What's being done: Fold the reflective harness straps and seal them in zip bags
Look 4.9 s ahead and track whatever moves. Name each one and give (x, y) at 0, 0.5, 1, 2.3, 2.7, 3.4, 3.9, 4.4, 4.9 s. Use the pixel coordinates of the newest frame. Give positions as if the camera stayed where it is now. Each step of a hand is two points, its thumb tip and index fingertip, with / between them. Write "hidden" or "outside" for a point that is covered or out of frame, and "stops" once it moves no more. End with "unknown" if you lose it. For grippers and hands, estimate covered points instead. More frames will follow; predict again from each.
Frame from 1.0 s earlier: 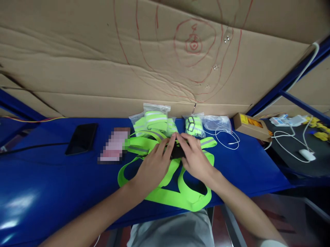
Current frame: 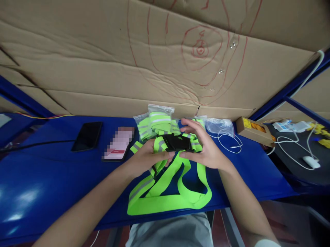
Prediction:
neon green reflective harness: (171, 168) (170, 170) (170, 170) (168, 175) (167, 172) (167, 181) (179, 183) (177, 183) (176, 184)
left hand: (178, 153)/(172, 159) (164, 147)/(176, 148) (160, 141)/(176, 148) (180, 153)/(178, 143) (179, 164)/(189, 153) (176, 155)/(177, 154) (186, 173)/(198, 173) (166, 150)/(184, 161) (176, 171)/(181, 156)
right hand: (180, 153)/(181, 119) (196, 153)/(171, 146) (200, 139)/(182, 152) (174, 152)/(176, 143) (175, 141)/(177, 129) (180, 162)/(177, 135) (182, 165)/(179, 148) (184, 159)/(173, 157) (181, 158)/(176, 142)

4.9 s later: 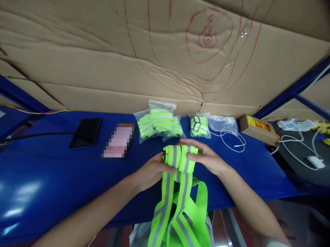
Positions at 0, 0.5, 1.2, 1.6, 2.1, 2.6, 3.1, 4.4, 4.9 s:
neon green reflective harness: (179, 185) (186, 171) (192, 161) (197, 171) (201, 154) (217, 153) (203, 146) (176, 183) (177, 179)
left hand: (179, 171)/(184, 156) (195, 181)/(197, 170) (172, 181)/(176, 158) (159, 186)/(170, 174) (154, 165)/(156, 161) (166, 177)/(166, 177) (204, 174)/(207, 155) (178, 174)/(181, 159) (180, 166)/(173, 142)
right hand: (184, 158)/(179, 140) (202, 143)/(196, 137) (223, 138)/(212, 124) (234, 136)/(219, 126) (243, 136)/(233, 122) (262, 132)/(250, 120) (227, 121)/(211, 114) (184, 163)/(170, 159) (180, 160)/(175, 142)

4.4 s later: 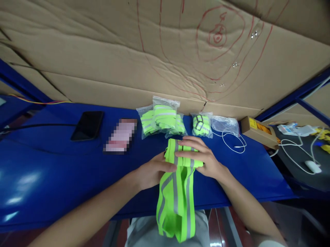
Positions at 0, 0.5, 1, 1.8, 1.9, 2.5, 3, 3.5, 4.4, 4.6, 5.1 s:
neon green reflective harness: (179, 180) (179, 176) (185, 168) (181, 172) (179, 168) (179, 163) (177, 152) (179, 155) (171, 146) (173, 145) (162, 136)
clear zip bag: (225, 125) (225, 125) (225, 125) (225, 125) (225, 125) (225, 125) (225, 125) (225, 125) (225, 125) (240, 119) (206, 128)
left hand: (182, 171)/(184, 157) (183, 163)/(175, 140) (188, 163)/(186, 152) (178, 159)/(183, 152) (181, 159)/(180, 151) (178, 162)/(181, 147) (175, 147)/(179, 144) (185, 164)/(184, 152) (180, 150)/(177, 140) (179, 150)/(178, 141) (167, 137)/(166, 129)
right hand: (187, 161)/(174, 156) (183, 158)/(178, 139) (188, 150)/(186, 142) (188, 157)/(177, 152) (183, 168)/(175, 148) (179, 160)/(178, 143) (180, 171)/(175, 155) (180, 155)/(180, 140) (236, 123)/(237, 127) (240, 122)/(241, 123) (183, 145)/(187, 140)

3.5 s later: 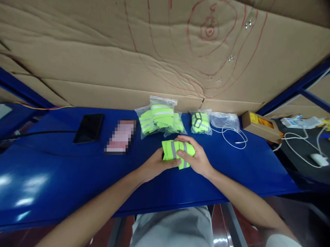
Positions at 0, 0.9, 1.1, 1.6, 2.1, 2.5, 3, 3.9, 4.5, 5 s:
neon green reflective harness: (177, 153) (169, 144) (170, 143) (160, 135) (166, 139) (169, 143) (166, 140) (167, 140) (172, 143) (175, 148)
clear zip bag: (224, 121) (224, 121) (228, 114) (201, 124) (219, 124) (190, 129) (186, 128) (186, 132) (185, 131) (182, 134)
left hand: (183, 162)/(183, 150) (177, 148)/(175, 138) (177, 147)/(176, 138) (164, 135)/(164, 127) (170, 142)/(169, 133) (174, 147)/(174, 135) (173, 145)/(171, 134) (175, 144)/(166, 134) (170, 149)/(172, 134) (165, 155)/(174, 137)
right hand: (177, 152)/(178, 137) (235, 118)/(237, 123) (239, 117)/(240, 118) (182, 143)/(186, 137) (205, 131)/(203, 125) (184, 145)/(181, 140) (186, 142)/(184, 137) (177, 147)/(179, 151) (181, 148)/(181, 150) (179, 163)/(173, 142)

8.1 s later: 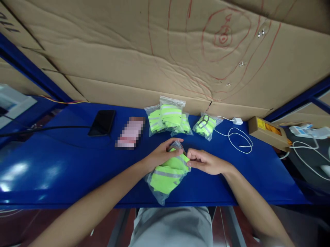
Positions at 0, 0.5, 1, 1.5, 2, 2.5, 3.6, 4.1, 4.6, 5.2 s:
neon green reflective harness: (169, 173) (182, 167) (169, 179) (171, 162) (174, 167) (172, 166) (170, 179) (168, 170) stops
clear zip bag: (167, 175) (178, 170) (168, 177) (171, 159) (174, 163) (172, 163) (170, 176) (168, 168) (167, 168) (170, 167)
left hand: (186, 150)/(184, 141) (185, 160)/(187, 148) (187, 151)/(187, 153) (177, 139)/(180, 139) (182, 149)/(182, 144) (182, 148)/(182, 143) (187, 158)/(188, 157) (181, 145)/(181, 146) (179, 143)/(180, 147) (178, 145)/(179, 146)
right hand: (187, 165)/(192, 164) (194, 156)/(197, 156) (185, 170)/(182, 169) (189, 162)/(184, 151) (194, 149)/(192, 147) (193, 148)/(193, 149) (194, 165)/(193, 165) (190, 150)/(190, 155) (189, 153)/(194, 156) (190, 152)/(191, 154)

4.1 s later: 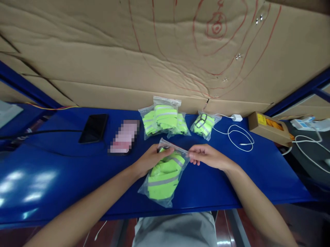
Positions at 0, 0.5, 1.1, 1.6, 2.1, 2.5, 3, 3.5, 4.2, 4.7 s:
neon green reflective harness: (165, 177) (164, 177) (167, 176) (169, 180) (175, 183) (176, 185) (174, 187) (171, 190) (173, 190) (179, 186)
clear zip bag: (164, 174) (164, 174) (167, 173) (168, 177) (174, 179) (175, 182) (174, 184) (170, 189) (172, 189) (178, 184)
left hand: (177, 149)/(178, 149) (175, 147)/(176, 150) (174, 149)/(176, 149) (177, 151)/(179, 151) (182, 167)/(183, 150) (184, 170)/(185, 152) (181, 159)/(185, 155) (180, 158)/(180, 164) (178, 155)/(175, 164) (180, 162)/(182, 155)
right hand: (188, 154)/(188, 158) (187, 157)/(192, 159) (187, 155)/(189, 157) (186, 156)/(189, 158) (186, 157)/(188, 158) (183, 158)/(188, 160) (183, 158)/(185, 161) (179, 161)/(183, 164) (179, 160)/(181, 164) (184, 154)/(185, 159)

